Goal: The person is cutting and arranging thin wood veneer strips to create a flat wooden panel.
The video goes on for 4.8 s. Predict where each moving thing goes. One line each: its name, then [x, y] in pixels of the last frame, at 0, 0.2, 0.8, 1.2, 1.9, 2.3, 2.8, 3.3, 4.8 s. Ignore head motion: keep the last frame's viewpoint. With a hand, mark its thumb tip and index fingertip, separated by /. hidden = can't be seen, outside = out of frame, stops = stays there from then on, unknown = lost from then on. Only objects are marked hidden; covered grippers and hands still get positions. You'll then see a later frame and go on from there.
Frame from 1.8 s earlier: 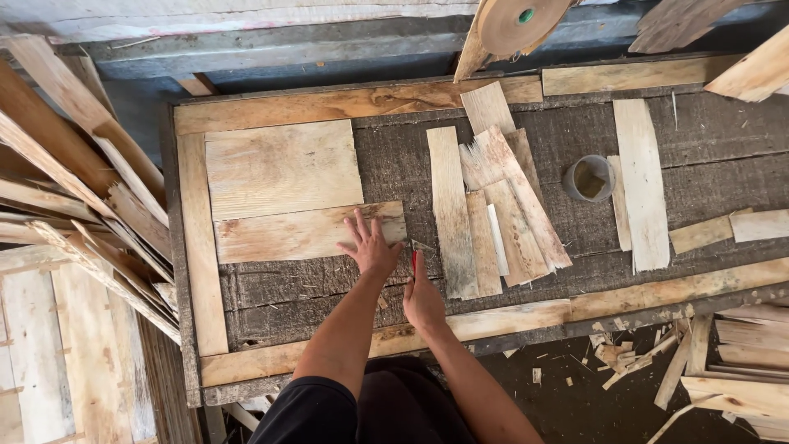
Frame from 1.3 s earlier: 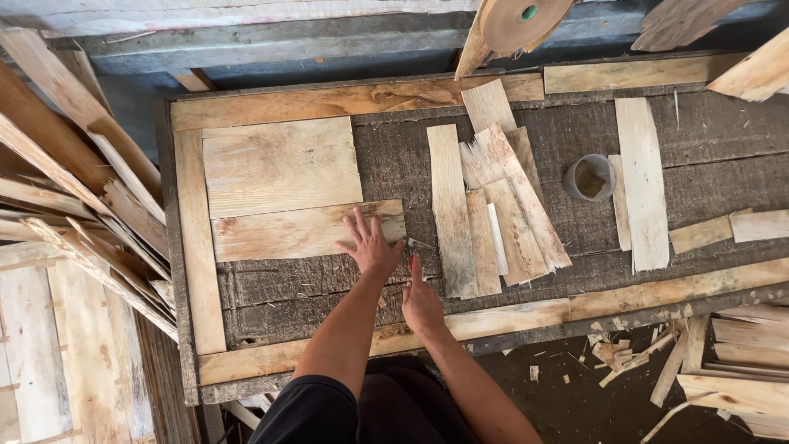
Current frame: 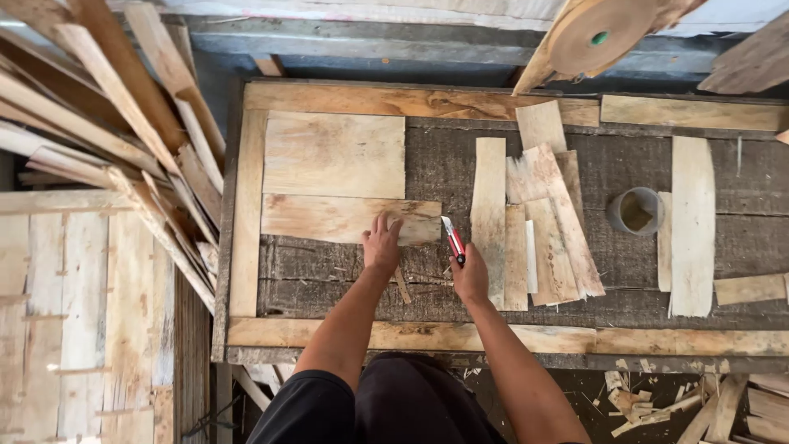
red utility knife: [454, 241] [445, 245] [432, 275] [496, 264] [515, 265] [463, 260] [383, 276] [377, 263] [371, 261]
pale veneer strip with a gray end: [488, 222] [488, 222] [488, 222] [488, 222] [459, 238] [407, 266] [372, 260] [364, 254] [358, 252]
small tan veneer offcut: [402, 285] [402, 285] [402, 276] [403, 261] [404, 287] stops
left hand: [382, 250]/[400, 221] [389, 245]/[395, 226] [387, 252]/[392, 238] [429, 272]/[434, 262] [462, 270]/[454, 258] [393, 260]/[398, 258] [355, 260]/[361, 264] [341, 277]/[328, 251] [331, 271]/[331, 237]
right hand: [451, 257]/[463, 255] [444, 263]/[457, 251] [428, 299]/[434, 293] [486, 274]/[499, 276] [496, 281]/[498, 278] [456, 281]/[465, 268] [391, 290]/[385, 261] [387, 274]/[376, 249] [382, 274]/[370, 248]

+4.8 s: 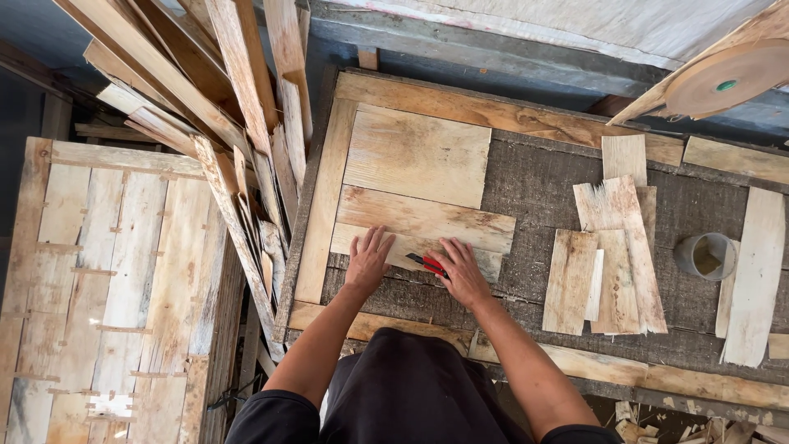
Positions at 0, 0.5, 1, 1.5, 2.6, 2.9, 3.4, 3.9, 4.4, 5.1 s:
red utility knife: [429, 264] [428, 264] [428, 263] [427, 263] [409, 223] [372, 224] [356, 222] stops
right hand: [438, 278]/[430, 250] [438, 278]/[429, 250] [436, 278]/[429, 250] [437, 278]/[428, 250] [404, 244]/[417, 228] [379, 233]/[369, 214] [367, 231]/[355, 212] [366, 233]/[356, 215] [370, 232]/[356, 215] [371, 228]/[356, 213]

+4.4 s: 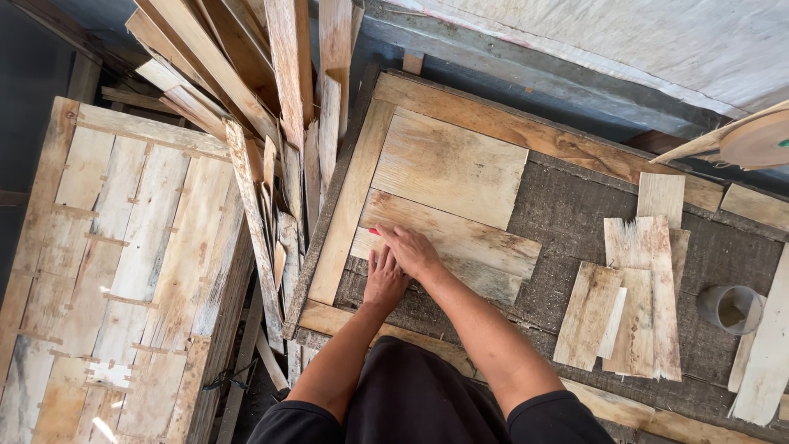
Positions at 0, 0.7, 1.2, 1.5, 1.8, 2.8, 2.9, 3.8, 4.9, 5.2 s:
red utility knife: [376, 232] [381, 231] [386, 231] [388, 234] [390, 233] [427, 229] [428, 232] [388, 235] stops
left hand: [412, 276]/[401, 246] [411, 273]/[404, 245] [409, 272]/[402, 243] [402, 273]/[402, 246] [402, 272]/[403, 250] [382, 248]/[381, 216] stops
right hand: [392, 243]/[380, 224] [395, 239]/[381, 222] [399, 242]/[389, 223] [402, 244]/[389, 227] [405, 245]/[392, 228] [434, 245]/[433, 223] [434, 246]/[433, 225] [404, 247]/[393, 229] [409, 249]/[394, 229] [413, 248]/[397, 228]

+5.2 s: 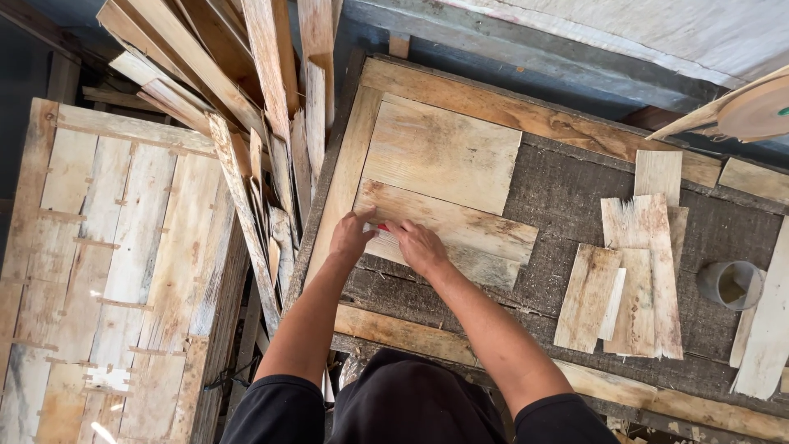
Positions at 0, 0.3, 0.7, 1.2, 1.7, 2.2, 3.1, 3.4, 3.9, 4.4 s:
red utility knife: [383, 227] [387, 228] [391, 230] [403, 233] [412, 236] [433, 242] [438, 244] [431, 242] [436, 242] [442, 244]
left hand: [376, 236]/[373, 208] [376, 235]/[373, 207] [374, 236]/[372, 208] [372, 235]/[370, 207] [373, 235]/[371, 208] [372, 235]/[370, 207] [420, 246]/[388, 215] stops
right hand: [406, 240]/[388, 221] [409, 242]/[391, 223] [413, 242]/[396, 223] [424, 246]/[408, 229] [435, 246]/[416, 231] [451, 255]/[437, 235] [461, 255]/[442, 237] [462, 254]/[437, 238] [465, 255]/[441, 237] [475, 256]/[447, 239]

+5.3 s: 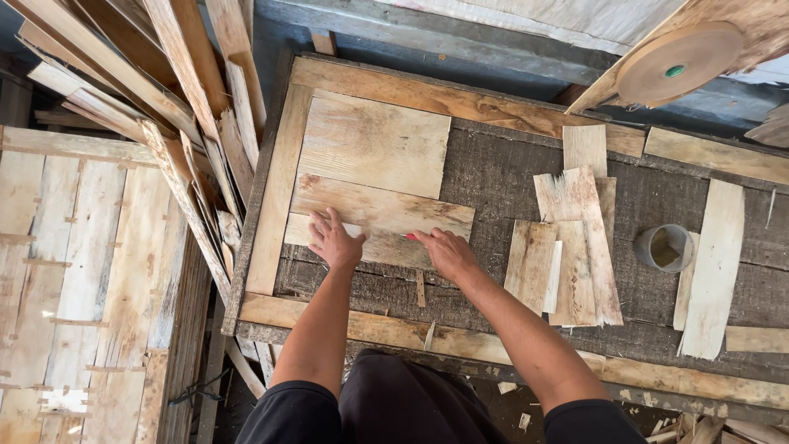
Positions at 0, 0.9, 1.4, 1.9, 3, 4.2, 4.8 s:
red utility knife: [412, 237] [411, 238] [422, 238] [437, 241] [459, 247] [460, 247] [468, 249]
left hand: [368, 237]/[328, 207] [383, 236]/[362, 214] [381, 235]/[361, 212] [382, 233]/[361, 213] [381, 233]/[361, 212] [429, 256]/[434, 236] [429, 256]/[433, 235]
right hand: [432, 245]/[416, 232] [440, 250]/[415, 233] [444, 247]/[426, 234] [456, 252]/[440, 237] [474, 256]/[463, 241] [480, 254]/[463, 242] [483, 255]/[470, 243]

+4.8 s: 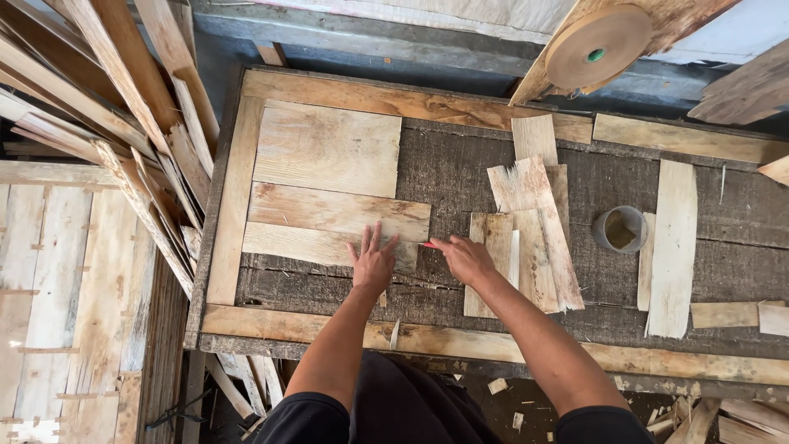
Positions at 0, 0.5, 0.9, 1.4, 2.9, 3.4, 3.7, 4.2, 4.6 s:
red utility knife: [430, 245] [435, 245] [440, 248] [448, 253] [446, 283] [446, 283] [446, 283] [446, 283] [435, 268]
left hand: [394, 255]/[397, 235] [394, 255]/[397, 235] [394, 255]/[397, 235] [389, 258]/[389, 235] [315, 240]/[325, 226] [313, 240]/[326, 229] [324, 241]/[326, 216] [329, 245]/[328, 222] [348, 257]/[352, 237]
right hand: [447, 251]/[434, 240] [453, 251]/[439, 239] [458, 253]/[444, 242] [462, 265]/[456, 246] [368, 249]/[371, 229] [371, 252]/[373, 232] [367, 250]/[373, 222] [407, 252]/[412, 235] [444, 282]/[449, 264]

